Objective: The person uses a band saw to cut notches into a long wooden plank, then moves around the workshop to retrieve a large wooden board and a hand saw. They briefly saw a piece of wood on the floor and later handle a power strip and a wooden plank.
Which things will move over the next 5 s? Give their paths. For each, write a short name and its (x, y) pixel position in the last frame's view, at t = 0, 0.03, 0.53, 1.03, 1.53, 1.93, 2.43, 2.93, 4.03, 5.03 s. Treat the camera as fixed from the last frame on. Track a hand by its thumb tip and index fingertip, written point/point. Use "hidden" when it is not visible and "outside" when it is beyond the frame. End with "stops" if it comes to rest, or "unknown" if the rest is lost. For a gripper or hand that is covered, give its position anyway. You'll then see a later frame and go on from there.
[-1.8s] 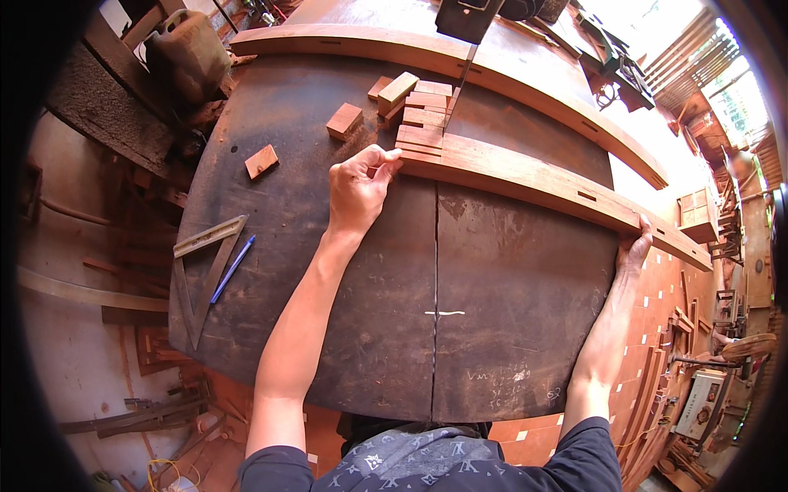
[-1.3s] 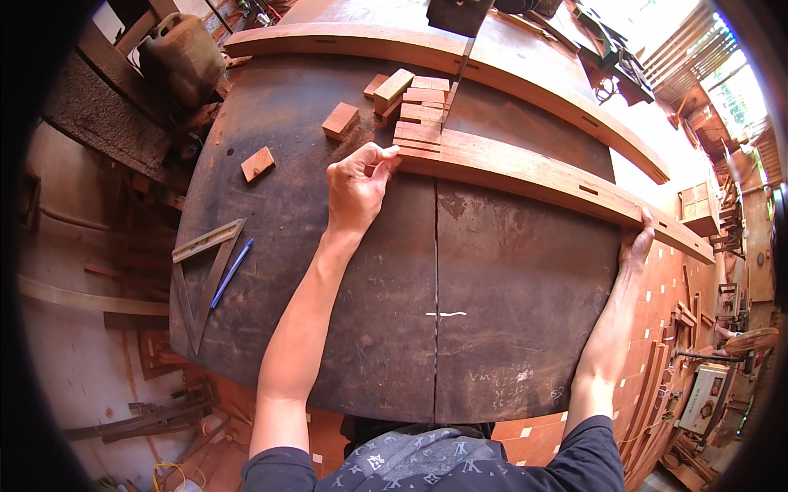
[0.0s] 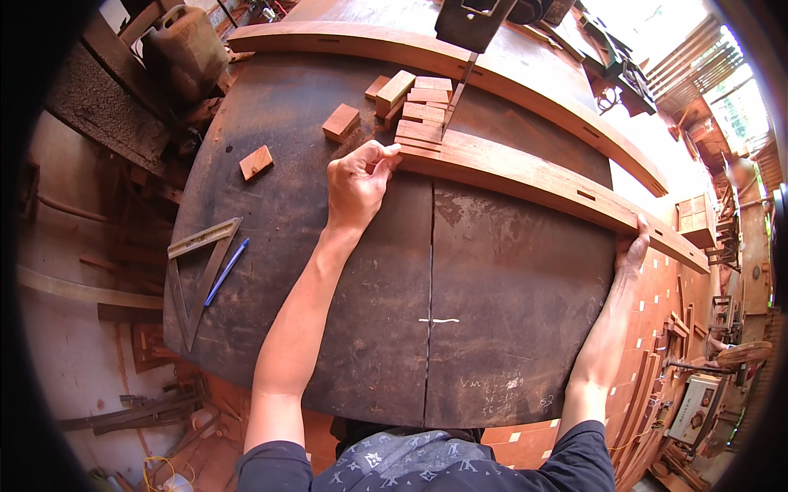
left hand: (390, 154)/(395, 151) (391, 154)/(396, 150) (390, 148)/(395, 145) (391, 156)/(392, 152) (389, 151)/(394, 148) (388, 149)/(394, 145) (390, 153)/(392, 147) (388, 149)/(394, 143) (399, 159)/(391, 163) (539, 198)/(532, 156)

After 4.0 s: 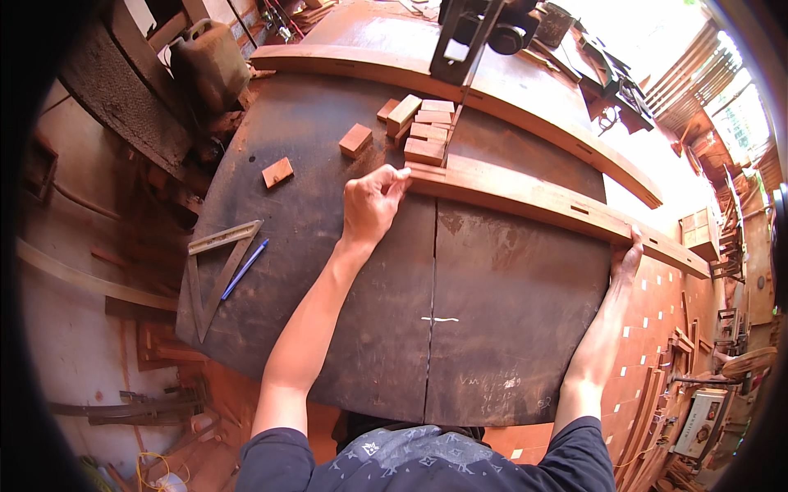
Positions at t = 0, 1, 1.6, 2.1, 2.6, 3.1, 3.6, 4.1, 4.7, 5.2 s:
long wooden plank with mortise slots: (561, 207) (567, 209) (569, 201) (570, 201) (570, 200) (570, 198) (572, 199) (574, 219) (603, 226) (621, 218)
left hand: (408, 178)/(401, 181) (535, 216)/(529, 177) (536, 203)/(528, 168) (537, 204)/(528, 168) (537, 203)/(528, 167) (536, 202)/(527, 166) (535, 203)/(527, 168) (536, 232)/(528, 192) (525, 236)/(516, 193) (495, 223)/(493, 187)
right hand: (635, 228)/(630, 222) (633, 229)/(630, 223) (636, 222)/(632, 217) (635, 222)/(632, 217) (635, 222)/(631, 217) (634, 221)/(630, 216) (634, 221)/(627, 214) (634, 226)/(626, 220) (614, 220)/(606, 217) (610, 215)/(599, 209)

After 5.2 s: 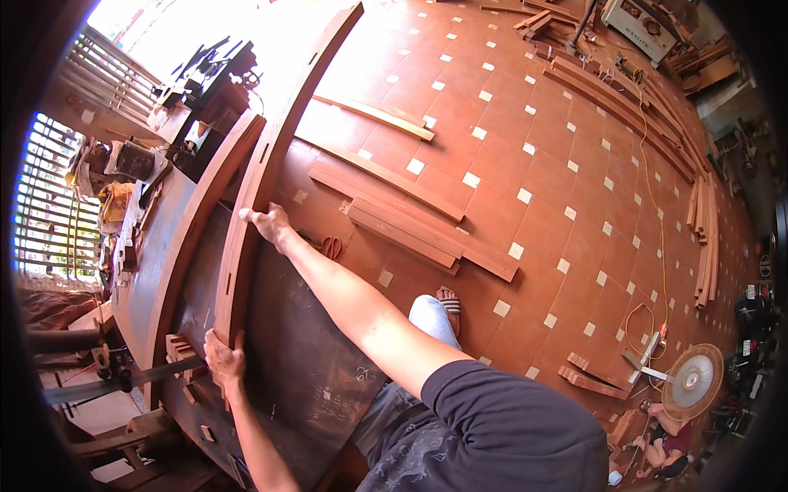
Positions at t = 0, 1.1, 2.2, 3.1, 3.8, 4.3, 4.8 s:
long wooden plank with mortise slots: (262, 178) (469, 147) (397, 69) (386, 87) (351, 97) stops
left hand: (238, 333)/(214, 331) (469, 314)/(439, 251) (509, 122)/(475, 136) (516, 173)/(521, 174) (420, 144)/(426, 146) (479, 165)/(482, 176) (538, 161)/(543, 169)
right hand: (245, 212)/(250, 207) (454, 179)/(453, 187) (425, 128)/(435, 123) (419, 138)/(427, 132) (464, 75)/(469, 75) (462, 97)/(466, 98) (462, 87)/(465, 87)

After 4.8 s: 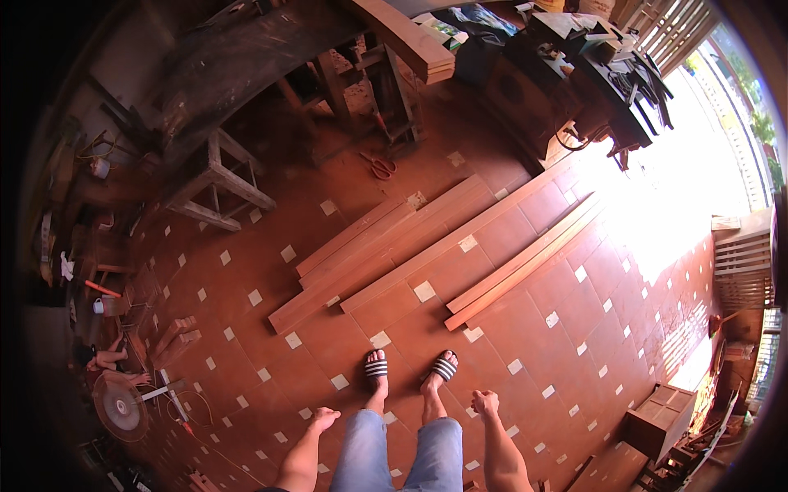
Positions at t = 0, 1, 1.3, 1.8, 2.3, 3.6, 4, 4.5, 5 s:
long wooden plank with mortise slots: (396, 30) (396, 30) (396, 30) (396, 30) (396, 30) (357, 52) (360, 64) (343, 81) (318, 216)
left hand: (341, 413)/(334, 413) (329, 462)/(330, 462) (315, 432)/(318, 432) (278, 343)/(280, 345) (289, 375)/(292, 378) (344, 272)/(346, 272) (403, 216)/(402, 227) (341, 240)/(353, 245) (310, 431)/(327, 425)
right hand: (475, 392)/(475, 396) (452, 349)/(459, 361) (463, 349)/(466, 359) (445, 340)/(453, 346) (486, 289)/(491, 296) (409, 209)/(402, 219) (403, 258)/(406, 269) (367, 233)/(373, 246) (285, 267)/(306, 282)

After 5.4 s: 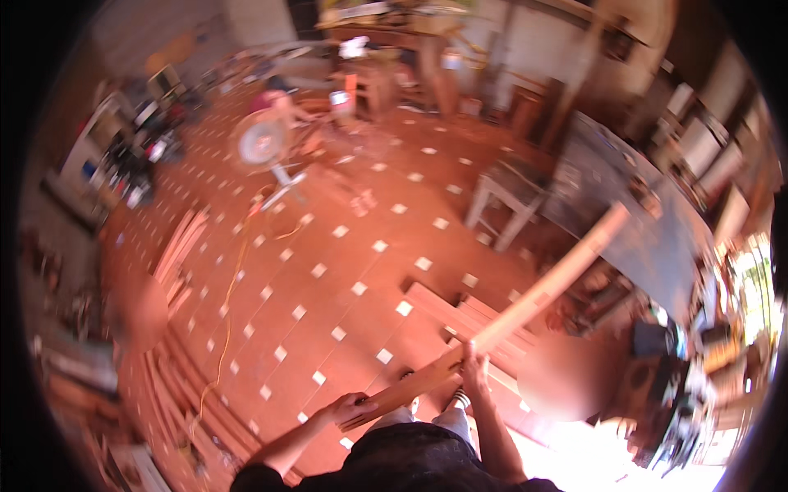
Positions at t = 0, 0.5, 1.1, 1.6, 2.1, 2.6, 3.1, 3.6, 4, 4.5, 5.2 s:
long wooden plank with mortise slots: (499, 330) (535, 284) (563, 282) (558, 268) (578, 255) (591, 245) (589, 248) (591, 246) (588, 243) (590, 241) (598, 238)
left hand: (375, 406)/(371, 404) (444, 370)/(438, 374) (485, 375)/(492, 398) (478, 393)/(479, 373) (518, 361)/(512, 343) (545, 332)/(541, 328) (535, 326)/(531, 335) (535, 327)/(529, 331) (533, 313)/(524, 324) (539, 310)/(528, 321) (452, 322)/(445, 323)
right hand: (469, 339)/(458, 351) (522, 302)/(508, 310) (519, 349)/(522, 351) (498, 332)/(519, 337) (540, 302)/(548, 313) (542, 371)/(533, 373) (539, 378)/(532, 381) (531, 382)/(530, 388) (546, 380)/(537, 383) (539, 416)/(532, 415) (472, 448)/(467, 448)

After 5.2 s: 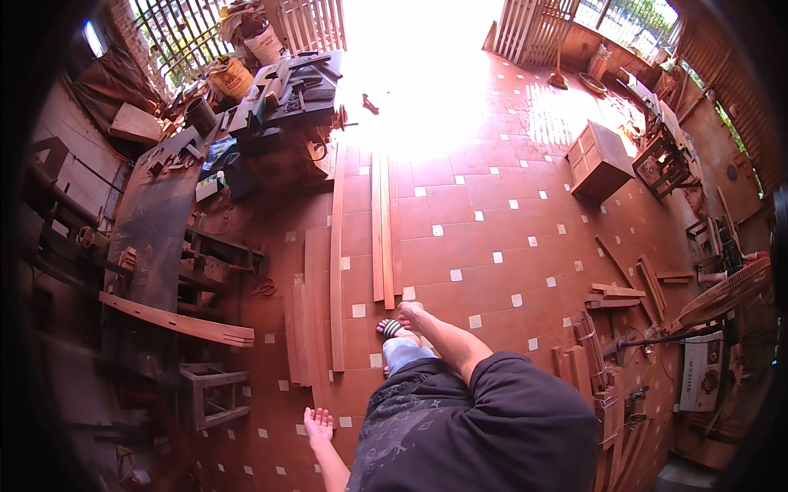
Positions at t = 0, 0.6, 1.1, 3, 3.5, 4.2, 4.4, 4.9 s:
left hand: (305, 406)/(312, 409) (367, 414)/(370, 417) (383, 355)/(383, 361) outside/(455, 488) outside (213, 480)/(217, 481) (186, 442)/(189, 442) (138, 370)/(140, 370)
right hand: (399, 305)/(402, 310) (444, 294)/(445, 300) (482, 269)/(483, 276) (337, 420)/(340, 412) (274, 466)/(277, 459) (271, 438)/(279, 439) (240, 403)/(250, 405) (198, 353)/(211, 361)

